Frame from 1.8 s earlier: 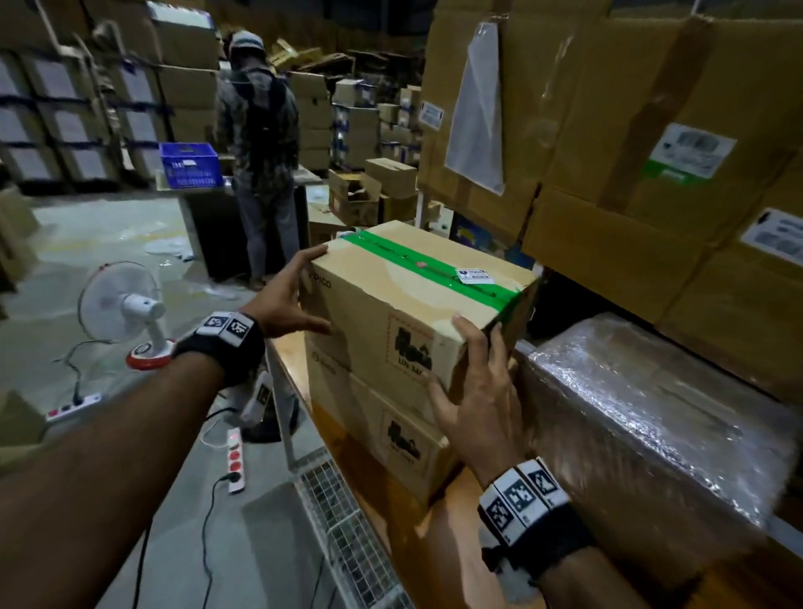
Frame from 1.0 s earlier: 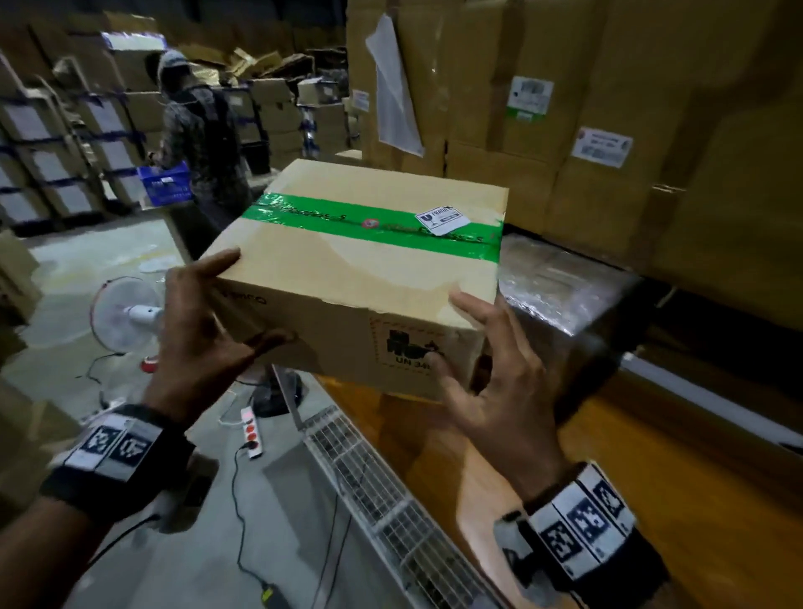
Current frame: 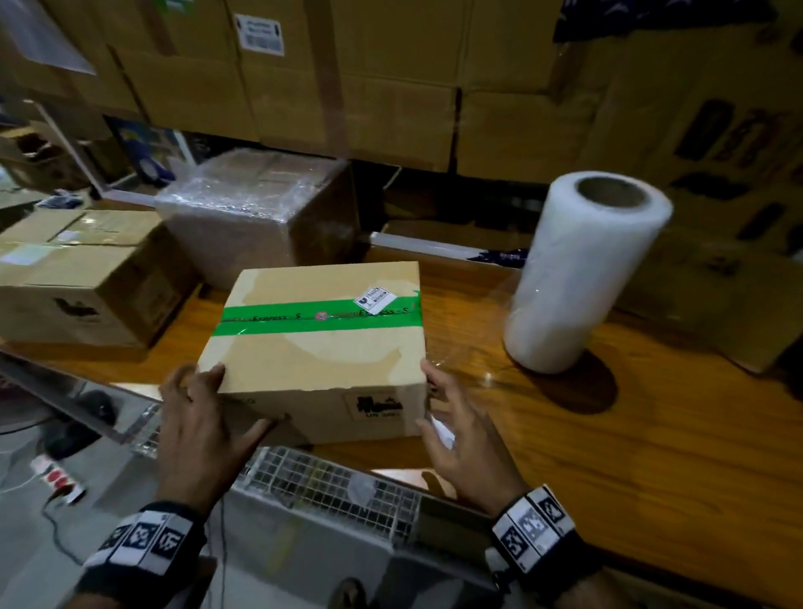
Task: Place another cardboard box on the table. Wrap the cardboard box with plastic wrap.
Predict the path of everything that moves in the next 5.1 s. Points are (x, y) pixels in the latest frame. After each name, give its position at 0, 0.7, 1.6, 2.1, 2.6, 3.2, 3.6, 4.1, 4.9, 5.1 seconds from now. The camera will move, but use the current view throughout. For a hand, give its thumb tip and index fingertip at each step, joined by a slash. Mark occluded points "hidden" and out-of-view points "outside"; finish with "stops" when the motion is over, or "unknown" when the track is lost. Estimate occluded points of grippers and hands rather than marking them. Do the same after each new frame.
cardboard box with green tape: (320, 348) (326, 336) (369, 328) (394, 311) (372, 290) stops
roll of plastic wrap: (581, 272) (581, 272) (581, 272) (574, 272) (584, 271) (584, 268) (582, 268) (556, 273) (563, 270) (563, 270)
white utility knife: (443, 433) (465, 417) (557, 451) (617, 473) stops
left hand: (272, 429)/(217, 373) (334, 412)/(354, 326) (385, 387)/(406, 328) (391, 377)/(426, 310) (539, 372)/(518, 331) (495, 361)/(492, 355) (466, 378)/(474, 360) (411, 353)/(407, 356) (415, 350)/(409, 338) (459, 350)/(430, 338)
right hand: (417, 424)/(421, 365) (470, 436)/(476, 421) (553, 343)/(588, 313) (569, 275)/(581, 197) (574, 272)/(591, 208) (555, 255)/(589, 209) (547, 239)/(588, 211) (510, 241)/(560, 213) (467, 324)/(460, 310) (446, 309)/(442, 296)

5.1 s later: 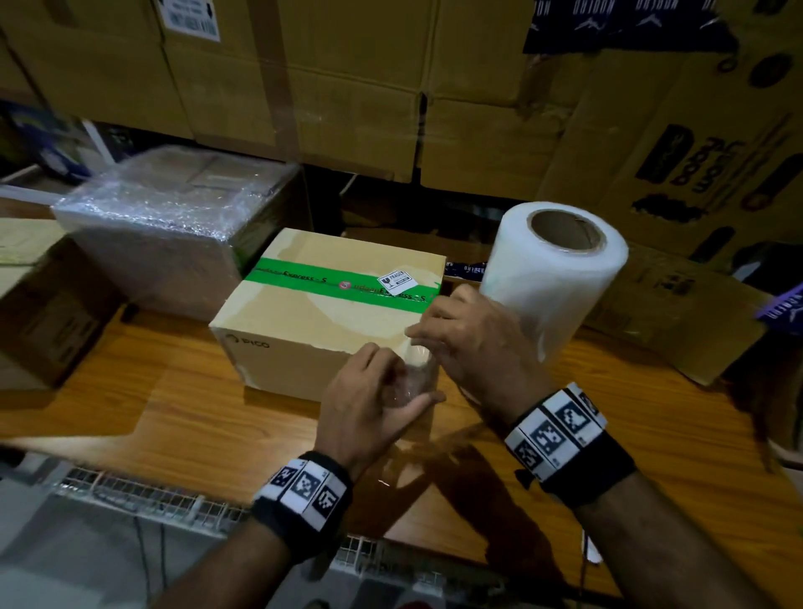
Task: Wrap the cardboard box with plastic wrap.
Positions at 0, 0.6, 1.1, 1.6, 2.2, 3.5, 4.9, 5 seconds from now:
cardboard box with green tape: (333, 316) (333, 316) (333, 316) (333, 316) (333, 316) (333, 311) (361, 331) (364, 330)
roll of plastic wrap: (546, 295) (546, 295) (546, 295) (546, 295) (546, 295) (526, 303) (516, 277) (516, 278)
left hand: (434, 393)/(402, 380) (364, 341)/(357, 347) (347, 301)/(344, 311) (353, 295)/(348, 304) (368, 371)/(382, 323) (439, 368)/(408, 324) (360, 435)/(375, 377) (355, 434)/(376, 378)
right hand: (419, 346)/(414, 332) (416, 402)/(427, 396) (377, 411)/(391, 396) (325, 425)/(336, 398) (383, 421)/(390, 411) (537, 296)/(551, 254) (476, 284)/(525, 213) (479, 281)/(531, 208)

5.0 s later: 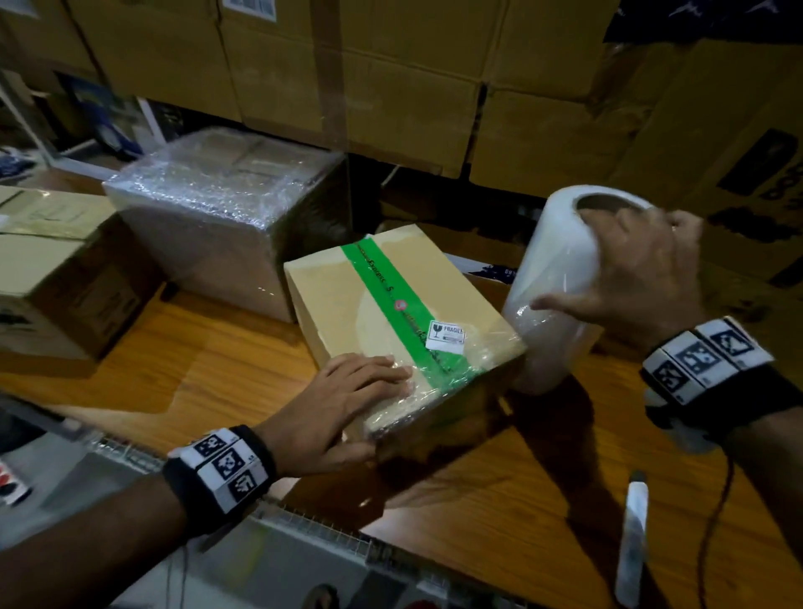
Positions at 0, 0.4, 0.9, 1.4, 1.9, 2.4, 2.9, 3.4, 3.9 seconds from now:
cardboard box with green tape: (399, 333) (405, 336) (411, 335) (415, 333) (398, 331) (402, 327) (394, 334) (389, 334) (410, 347)
roll of plastic wrap: (568, 291) (575, 293) (577, 294) (580, 294) (578, 295) (582, 298) (585, 300) (583, 297) (620, 307)
left hand: (384, 443)/(410, 386) (409, 380)/(403, 373) (409, 393)/(401, 372) (427, 418)/(423, 349) (376, 410)/(395, 345) (519, 394)/(445, 344) (499, 400)/(440, 373) (434, 432)/(407, 399) (350, 441)/(374, 388)
right hand: (530, 293)/(596, 218) (531, 282)/(595, 220) (542, 281)/(598, 222) (573, 311)/(590, 222) (561, 297)/(595, 223) (591, 277)/(592, 214) (565, 267)/(600, 239) (572, 296)/(606, 233) (589, 265)/(657, 277)

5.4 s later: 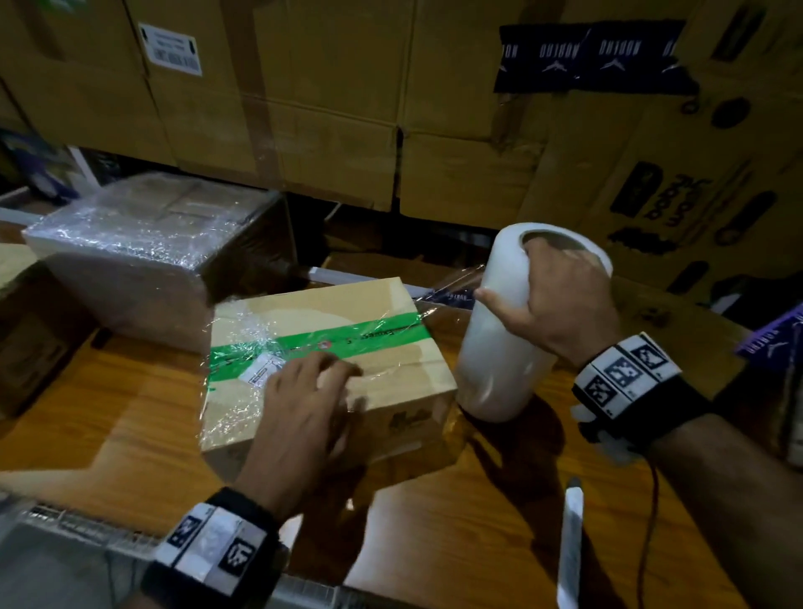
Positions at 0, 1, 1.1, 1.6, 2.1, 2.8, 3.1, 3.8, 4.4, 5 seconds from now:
cardboard box with green tape: (326, 372) (331, 377) (331, 373) (338, 382) (360, 376) (358, 380) (362, 371) (338, 373) (335, 372) (331, 376)
left hand: (363, 409)/(361, 376) (461, 434)/(403, 395) (451, 447)/(402, 392) (405, 484)/(395, 417) (375, 472)/(364, 429) (356, 445)/(370, 408) (393, 457)/(375, 418) (353, 397)/(332, 396) (384, 456)/(377, 399) (456, 417)/(384, 395)
right hand: (478, 289)/(533, 258) (512, 304)/(532, 260) (511, 307)/(526, 256) (527, 318)/(547, 268) (508, 318)/(541, 278) (505, 321)/(541, 287) (530, 314)/(537, 270) (491, 289)/(534, 276) (517, 320)/(531, 278) (506, 311)/(515, 253)

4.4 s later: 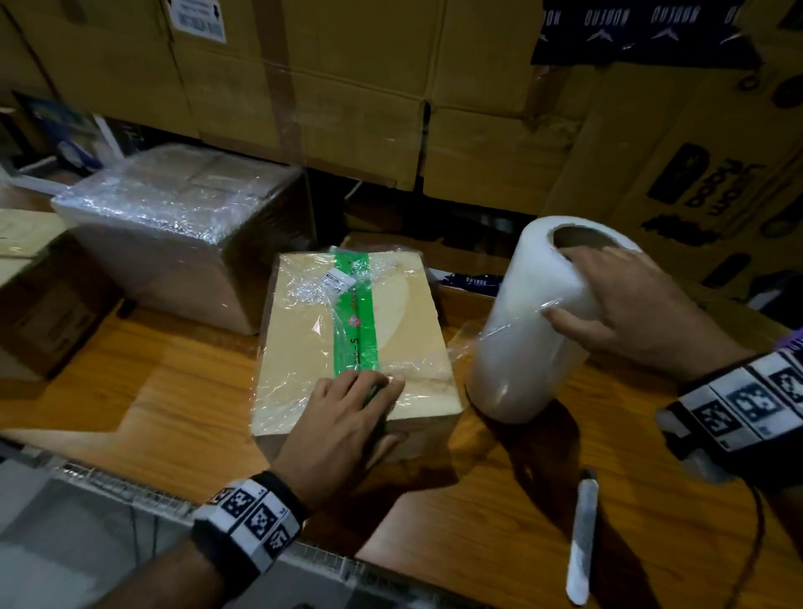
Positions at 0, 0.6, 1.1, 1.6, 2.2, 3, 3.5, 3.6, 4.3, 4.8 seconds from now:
cardboard box with green tape: (355, 352) (351, 355) (332, 357) (360, 360) (363, 358) (357, 354) (364, 348) (362, 348) (359, 343) (361, 342)
roll of plastic wrap: (543, 319) (535, 311) (545, 315) (544, 312) (544, 317) (551, 326) (553, 326) stops
left hand: (400, 437)/(396, 381) (475, 403)/(403, 377) (415, 447)/(375, 410) (331, 480)/(341, 416) (353, 388)/(321, 395) (354, 417)/(358, 384) (414, 419)/(412, 347) (416, 426)/(412, 355) (474, 379)/(467, 294) (483, 368)/(476, 310)
right hand: (546, 308)/(561, 264) (533, 298)/(545, 238) (534, 302)/(575, 258) (525, 295)/(570, 264) (525, 294)/(573, 276) (517, 302)/(581, 278) (546, 314)/(591, 297) (549, 309)/(597, 296) (551, 319)/(588, 286) (561, 318)/(590, 295)

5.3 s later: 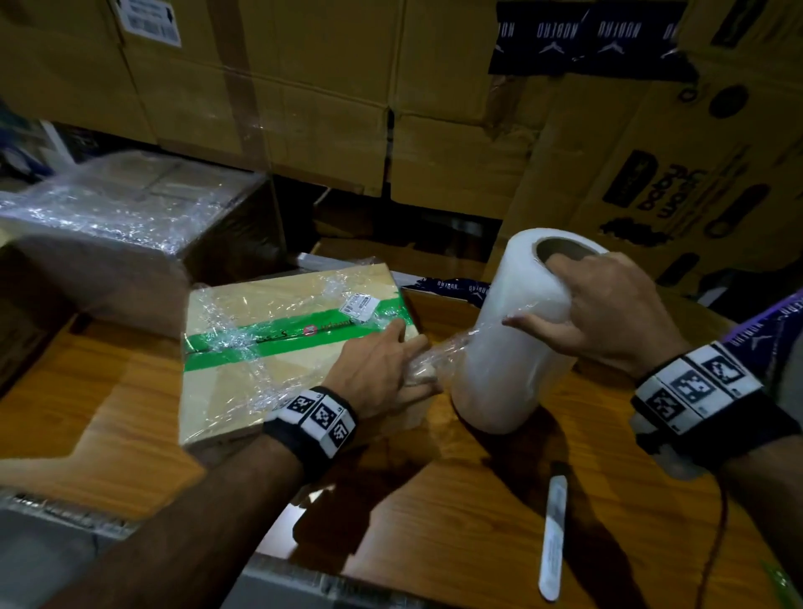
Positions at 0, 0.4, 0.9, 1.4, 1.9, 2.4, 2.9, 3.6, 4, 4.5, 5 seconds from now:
cardboard box with green tape: (305, 358) (294, 369) (276, 379) (276, 376) (290, 370) (322, 384) (329, 374) (338, 371) (317, 357) (327, 356) (309, 356)
roll of plastic wrap: (523, 330) (515, 328) (512, 334) (516, 336) (498, 322) (504, 320) (503, 318) (500, 317) (496, 316) (503, 317) (508, 318)
left hand: (443, 386)/(420, 346) (425, 438)/(413, 392) (408, 398)/(380, 416) (432, 426)/(385, 392) (385, 455)/(371, 416) (330, 486)/(340, 463) (341, 404)/(312, 428) (356, 445)/(354, 405) (371, 425)/(361, 383) (439, 392)/(391, 358) (407, 429)/(375, 374)
right hand: (508, 311)/(559, 295) (478, 307)/(538, 279) (477, 307)/(533, 287) (488, 316)/(526, 273) (474, 326)/(509, 263) (490, 330)/(528, 279) (473, 319)/(518, 257) (498, 299)/(534, 280) (495, 296)/(522, 252) (510, 301)/(518, 258) (507, 304)/(522, 247)

